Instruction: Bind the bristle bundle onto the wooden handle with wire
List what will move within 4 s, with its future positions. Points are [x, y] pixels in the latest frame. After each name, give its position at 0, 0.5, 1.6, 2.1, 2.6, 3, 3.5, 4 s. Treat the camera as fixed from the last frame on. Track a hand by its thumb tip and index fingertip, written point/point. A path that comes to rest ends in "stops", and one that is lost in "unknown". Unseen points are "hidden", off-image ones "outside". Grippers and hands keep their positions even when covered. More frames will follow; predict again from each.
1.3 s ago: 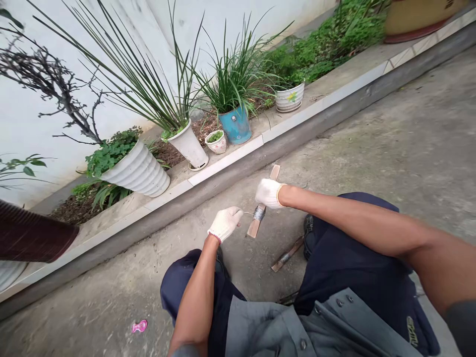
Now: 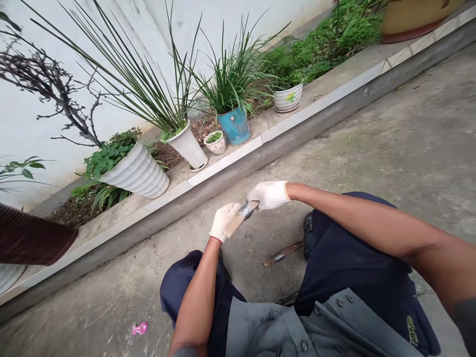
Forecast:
flat wooden handle with wire wrapping: [252, 205] [251, 183] [251, 185] [258, 212] [251, 182] [260, 208] [247, 185] [264, 208]
thin metal wire: hidden [246, 203] [246, 204] [247, 214] [246, 202] [247, 213] [241, 200] [248, 213]
left hand: [240, 206]/[242, 214] [250, 214]/[252, 222] [251, 216]/[253, 224] [242, 212]/[241, 220] [249, 218]/[253, 224] [240, 212]/[243, 219] [247, 211]/[249, 220] [239, 211]/[242, 217]
right hand: [259, 207]/[257, 207] [254, 183]/[253, 183] [256, 186]/[255, 186] [271, 210]/[267, 211] [254, 186]/[254, 184] [270, 210]/[267, 210] [251, 191]/[252, 189] [268, 207]/[267, 207]

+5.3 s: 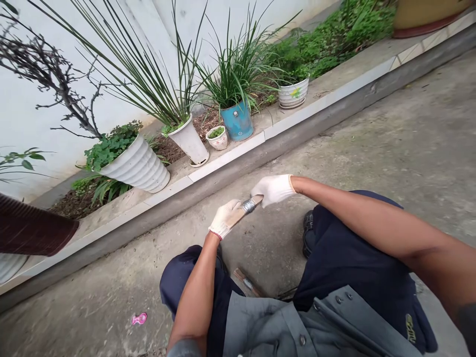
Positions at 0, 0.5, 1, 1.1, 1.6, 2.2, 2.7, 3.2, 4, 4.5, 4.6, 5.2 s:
flat wooden handle with wire wrapping: [255, 201] [250, 186] [262, 212] [260, 210] [254, 176] [262, 210] [250, 174] [261, 190] [250, 187] [241, 155] [241, 153] [250, 175]
dark wooden stick wound with wire: [250, 287] [250, 287] [250, 287] [250, 287] [250, 287] [250, 287] [250, 287] [250, 287] [250, 287] [250, 264] [246, 253] [225, 240]
thin metal wire: hidden [245, 199] [246, 197] [246, 196] [247, 195] [249, 211] [247, 194] [247, 195] [246, 198] [232, 168] [233, 168] hidden
left hand: [243, 207]/[243, 211] [248, 209]/[251, 216] [247, 213]/[247, 220] [248, 211]/[247, 220] [248, 209]/[252, 212] [245, 207]/[246, 214] [254, 209]/[257, 215] [247, 207]/[250, 215] [252, 204]/[255, 212] [238, 178]/[242, 182] [238, 179]/[242, 183] [231, 183]/[235, 191]
right hand: [265, 205]/[262, 205] [255, 188]/[255, 188] [273, 210]/[269, 211] [272, 212]/[268, 211] [257, 179]/[258, 178] [273, 208]/[269, 208] [254, 180]/[254, 178] [262, 189]/[263, 191] [254, 193]/[257, 191] [243, 158]/[244, 156] [244, 156]/[245, 155] [251, 173]/[253, 174]

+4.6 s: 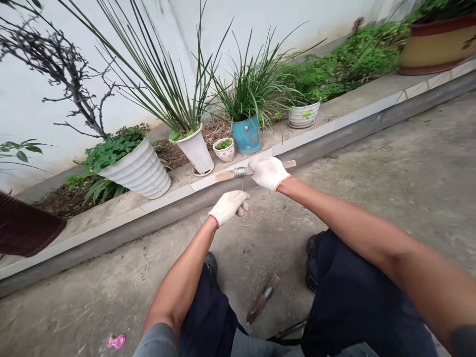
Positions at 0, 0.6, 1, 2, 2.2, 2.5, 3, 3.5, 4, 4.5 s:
flat wooden handle with wire wrapping: [251, 170] [258, 193] [250, 203] [252, 202] [255, 199] [258, 185] [270, 208] [259, 185] [267, 199] [263, 201]
dark wooden stick wound with wire: [263, 298] [230, 263] stops
thin metal wire: [242, 184] hidden hidden [238, 206] [241, 208] [245, 210] [251, 215] hidden hidden hidden
left hand: [247, 198]/[250, 202] [239, 201]/[242, 210] [238, 205]/[239, 211] [235, 204]/[236, 209] [238, 203]/[240, 209] [249, 207]/[252, 212] [246, 216]/[247, 221] [247, 207]/[248, 215] stops
right hand: [255, 173]/[255, 172] [260, 191]/[261, 192] [254, 208]/[256, 206] [258, 202]/[257, 202] [254, 206]/[256, 203] [260, 189]/[261, 188] [274, 208]/[273, 209] [262, 193]/[264, 191] [270, 198]/[272, 199] [267, 211]/[269, 207]

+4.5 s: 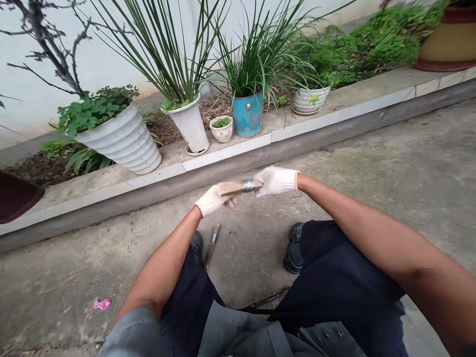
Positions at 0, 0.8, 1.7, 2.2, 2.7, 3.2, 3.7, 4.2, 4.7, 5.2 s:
flat wooden handle with wire wrapping: [255, 184] [260, 202] [262, 187] [257, 209] [253, 174] [259, 202] [253, 172] [263, 196] [252, 179] [256, 177]
thin metal wire: hidden [245, 204] hidden hidden [243, 189] [246, 202] hidden hidden hidden hidden
left hand: [240, 191]/[240, 197] [240, 203]/[239, 209] [242, 203]/[241, 212] [245, 206]/[239, 214] [245, 202]/[246, 209] [240, 200]/[240, 205] [244, 198]/[244, 206] [241, 199]/[240, 208] [242, 198]/[240, 208] [247, 207]/[245, 216]
right hand: [258, 195]/[261, 192] [270, 205]/[266, 203] [265, 192]/[264, 190] [268, 217]/[266, 213] [258, 180]/[258, 178] [265, 204]/[263, 204] [251, 182]/[256, 179] [265, 198]/[264, 198] [253, 190]/[257, 187] unknown

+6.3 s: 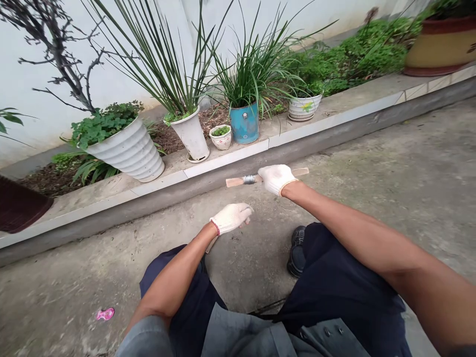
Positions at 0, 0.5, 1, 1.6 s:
flat wooden handle with wire wrapping: [262, 178] [258, 219] [254, 174] [256, 216]
thin metal wire: hidden [244, 211] [246, 191] [244, 211]
left hand: [251, 211]/[252, 217] [237, 204]/[238, 210] [248, 208]/[248, 218] [236, 204]/[235, 211]
right hand: [263, 183]/[264, 180] [272, 221]/[268, 218] [255, 183]/[259, 181] [267, 218]/[263, 217]

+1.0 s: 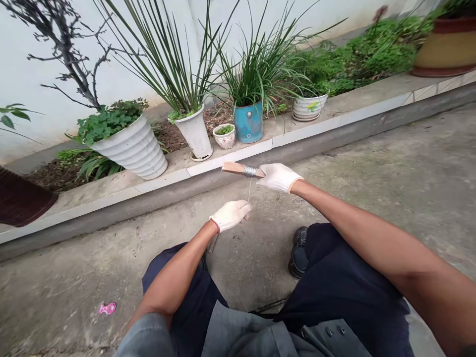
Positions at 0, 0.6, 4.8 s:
flat wooden handle with wire wrapping: [257, 173] [259, 215] hidden
thin metal wire: [250, 189] [247, 210] [246, 208]
left hand: [251, 207]/[251, 216] [239, 203]/[238, 210] [239, 201]/[238, 210]
right hand: [258, 182]/[262, 180] [270, 217]/[266, 216] unknown

